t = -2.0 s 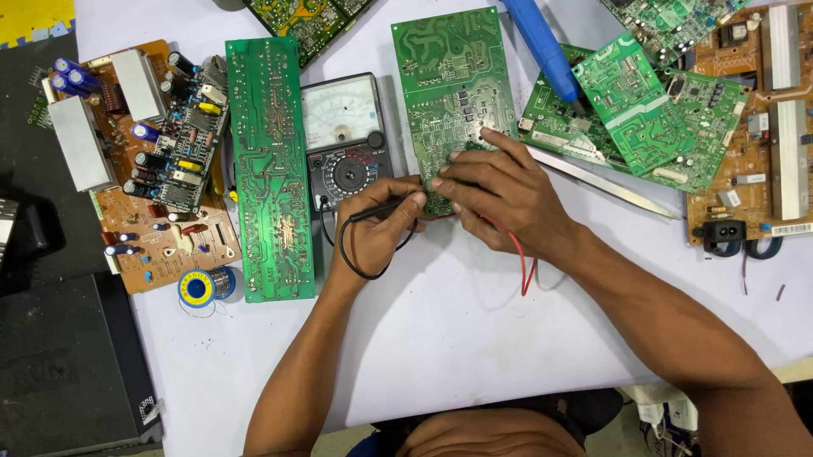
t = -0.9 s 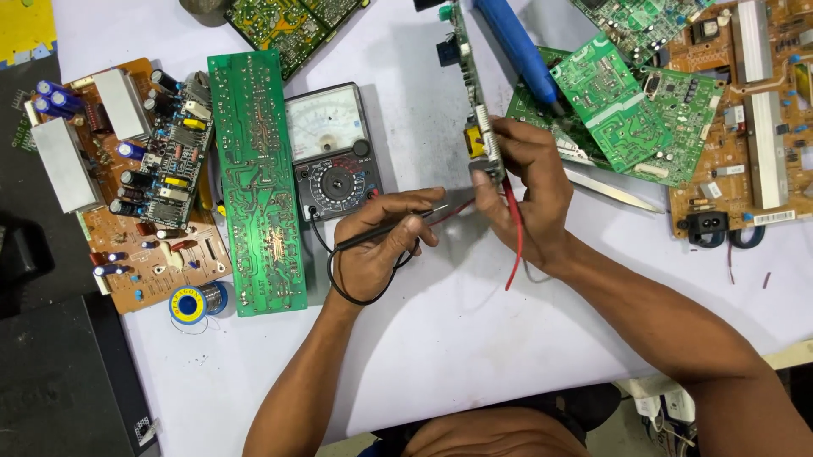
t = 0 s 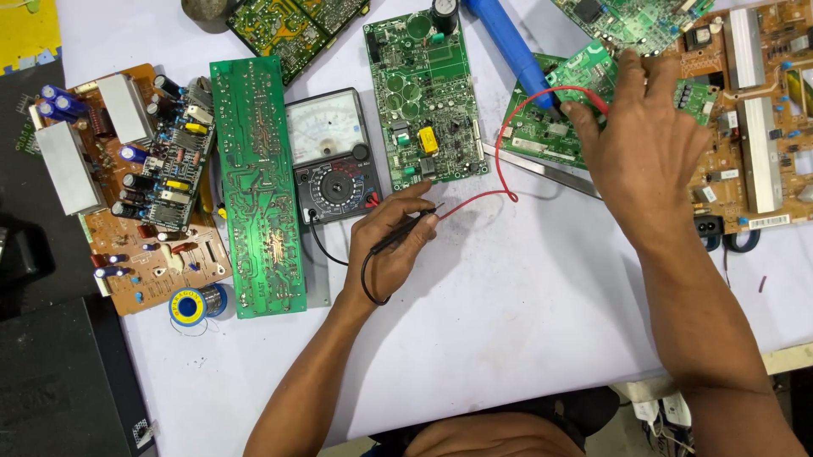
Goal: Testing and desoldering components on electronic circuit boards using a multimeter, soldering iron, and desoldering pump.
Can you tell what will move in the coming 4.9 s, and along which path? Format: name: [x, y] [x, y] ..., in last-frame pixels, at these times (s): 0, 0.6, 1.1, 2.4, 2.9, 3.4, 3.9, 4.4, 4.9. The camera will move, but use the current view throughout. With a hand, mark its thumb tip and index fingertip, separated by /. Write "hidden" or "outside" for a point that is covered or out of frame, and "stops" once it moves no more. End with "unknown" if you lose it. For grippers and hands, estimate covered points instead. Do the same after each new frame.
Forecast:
green circuit board with yellow transformer and large capacitor: [426, 99] [416, 75] stops
small green circuit board with white stripe: [589, 86] [509, 162] [445, 194] [430, 197] [431, 196] [445, 198] stops
black multimeter probe: [404, 230] [407, 221] [394, 271] [385, 212] [419, 262] [457, 269] stops
red multimeter probe: [597, 103] [529, 172] [489, 180] [473, 191] [534, 83] [539, 186] [479, 191] stops
blue desoldering pump with yellow cap: [506, 41] [506, 41] [506, 41] [506, 41] [500, 32] [484, 38] [346, 194] [466, 297] [330, 223]
left hand: [434, 222]/[433, 212] [434, 216]/[434, 209] [428, 274]/[432, 268] [411, 196]/[407, 181] [438, 225]/[443, 213] [413, 213]/[412, 169] [394, 234]/[391, 206] [439, 297]/[440, 272] [312, 231]/[352, 166]
right hand: [569, 104]/[629, 52] [505, 153]/[544, 141] [446, 183]/[469, 154] [442, 185]/[437, 174] [482, 121]/[515, 66] [519, 164]/[519, 121] [535, 148]/[512, 119] [481, 252]/[413, 232] outside

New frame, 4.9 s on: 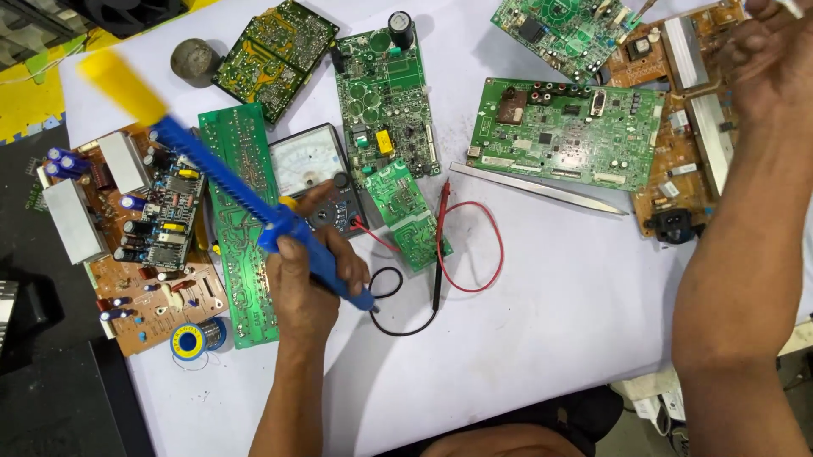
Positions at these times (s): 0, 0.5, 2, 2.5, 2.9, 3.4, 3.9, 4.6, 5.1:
blue desoldering pump with yellow cap: [282, 225] [230, 210] [458, 272] [424, 263] [231, 202] [255, 172] [247, 176] [467, 254] [242, 168]
orange soldering iron: hidden [651, 77] [441, 217] [496, 153] [499, 181] [505, 177] [544, 141] [472, 181] [502, 182]
left hand: [289, 245]/[330, 186] [184, 231]/[227, 175] [443, 283]/[454, 260] [426, 279]/[427, 254] [225, 227]/[255, 162] [228, 194]/[255, 139] [263, 193]/[270, 142] [458, 266]/[458, 247] [206, 180]/[262, 137]
right hand: outside/[777, 2] [696, 62]/[663, 51] [467, 229]/[431, 198] [500, 174]/[481, 138] [479, 179]/[480, 173] [483, 178]/[481, 170] [543, 142]/[534, 129] [496, 192]/[472, 162] [486, 173]/[484, 178]

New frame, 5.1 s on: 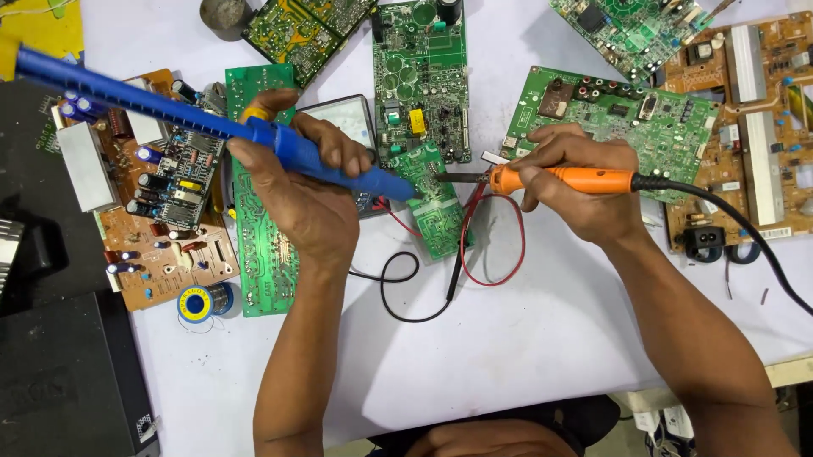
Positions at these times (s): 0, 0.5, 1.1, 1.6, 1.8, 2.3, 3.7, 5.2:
blue desoldering pump with yellow cap: [273, 140] [290, 146] [456, 236] [433, 234] [304, 158] [258, 149] [412, 229] [493, 260]
orange soldering iron: [540, 180] [543, 183] [722, 84] [600, 139] [546, 173] [536, 186] [667, 123] [553, 175]
left hand: [236, 149]/[296, 107] [268, 165]/[307, 121] [470, 260]/[457, 215] [433, 257]/[435, 231] [355, 189]/[357, 145] [201, 165]/[256, 110] [429, 255]/[427, 218] [474, 278]/[483, 252]
right hand: [524, 170]/[521, 174] [524, 172]/[526, 184] [779, 119]/[729, 54] [586, 161]/[569, 134] [528, 171]/[528, 157] [510, 184]/[509, 173] [654, 138]/[651, 104] [574, 191]/[546, 159]

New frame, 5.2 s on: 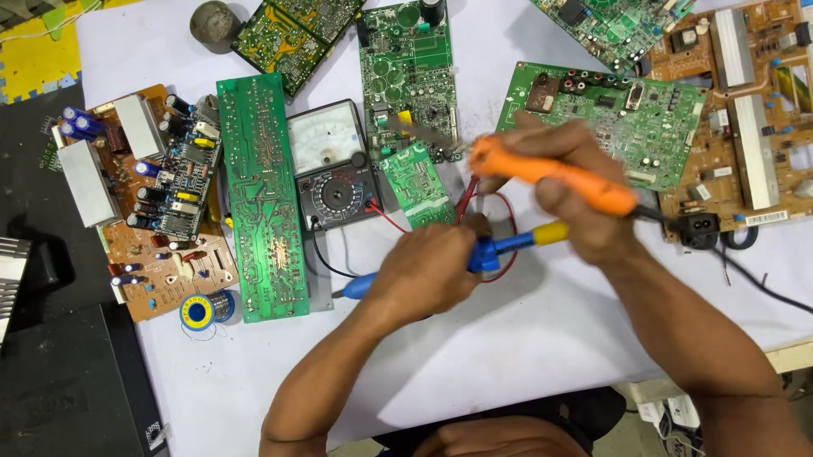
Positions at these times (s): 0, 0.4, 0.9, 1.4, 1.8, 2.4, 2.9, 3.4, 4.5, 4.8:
blue desoldering pump with yellow cap: [483, 255] [371, 216] [270, 169] [288, 161] [492, 270] [254, 158] [262, 169] [454, 252] [280, 154] [262, 159]
orange soldering iron: [527, 168] [606, 128] [527, 181] [650, 102] [510, 184] [510, 180] [512, 182] [644, 103] [532, 170] [538, 164]
left hand: [464, 274]/[473, 248] [396, 243]/[397, 213] [237, 187]/[285, 138] [341, 186]/[327, 138] [470, 284]/[472, 259] [231, 169]/[258, 116] [255, 181]/[270, 145] [446, 269]/[447, 233] [258, 176]/[281, 129] [256, 183]/[277, 137]
right hand: [547, 182]/[520, 152] [592, 129]/[591, 117] [503, 179]/[511, 184] [657, 105]/[645, 92] [529, 201]/[508, 157] [487, 179]/[488, 168] [485, 179]/[488, 171] [682, 140]/[642, 76] [507, 165]/[510, 167] [522, 154]/[519, 148]

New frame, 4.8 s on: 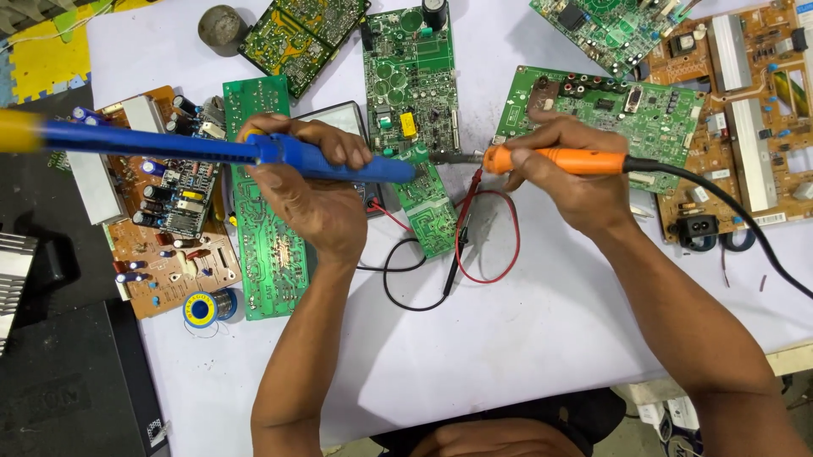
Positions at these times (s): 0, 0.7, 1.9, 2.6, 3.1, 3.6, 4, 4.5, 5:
blue desoldering pump with yellow cap: [269, 151] [493, 269] [265, 151] [484, 268] [293, 152] [297, 153] [362, 181] [503, 266] [259, 148]
orange soldering iron: [540, 160] [529, 187] [570, 156] [578, 168] [533, 181] [530, 178] [718, 104] [596, 185] [525, 181]
left hand: [263, 174]/[284, 131] [468, 286]/[472, 257] [258, 164]/[277, 119] [473, 290]/[471, 256] [279, 162]/[319, 125] [295, 175]/[311, 134] [416, 211]/[377, 140] [469, 274]/[482, 249] [246, 161]/[276, 116]
right hand: [524, 150]/[521, 144] [533, 211]/[510, 165] [559, 138]/[555, 137] [589, 176]/[567, 132] [515, 169]/[511, 169] [507, 170]/[510, 171] [716, 106]/[697, 65] [573, 188]/[547, 152] [503, 169]/[502, 164]

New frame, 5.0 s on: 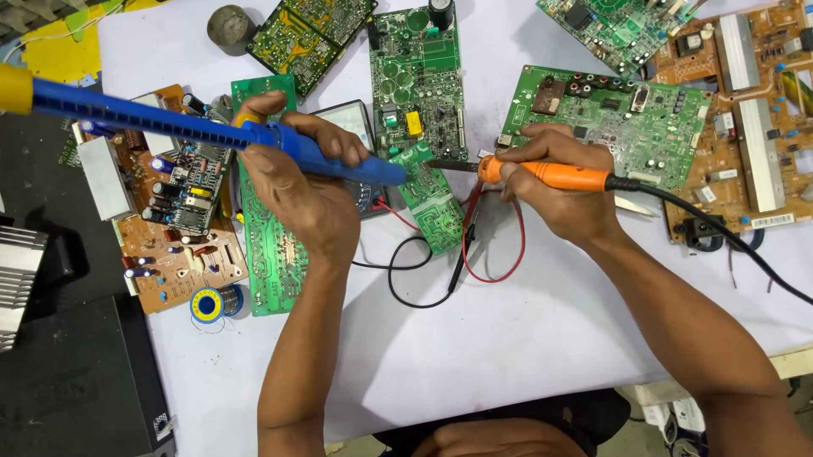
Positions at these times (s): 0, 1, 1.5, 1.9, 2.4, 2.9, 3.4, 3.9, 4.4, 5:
black multimeter probe: [461, 259] [461, 259] [461, 259] [463, 260] [466, 262] [469, 264] [370, 300] [414, 221] [397, 218] [378, 230]
red multimeter probe: [475, 196] [475, 196] [475, 196] [478, 205] [481, 216] [483, 226] [496, 274] [497, 219] [489, 209] [470, 188]
blue desoldering pump with yellow cap: [269, 141] [162, 185] [302, 175] [506, 136] [536, 145] stops
orange soldering iron: [531, 174] outside hidden hidden hidden hidden hidden outside stops
left hand: [257, 153]/[285, 110] [187, 176]/[170, 121] [345, 180]/[277, 106] [540, 160]/[473, 106] [506, 180]/[481, 120] [465, 282]/[450, 260] [380, 316]/[373, 313] [410, 238]/[397, 219] [429, 202]/[442, 189] [407, 202]/[404, 187]
right hand: [509, 166]/[507, 161] outside unknown

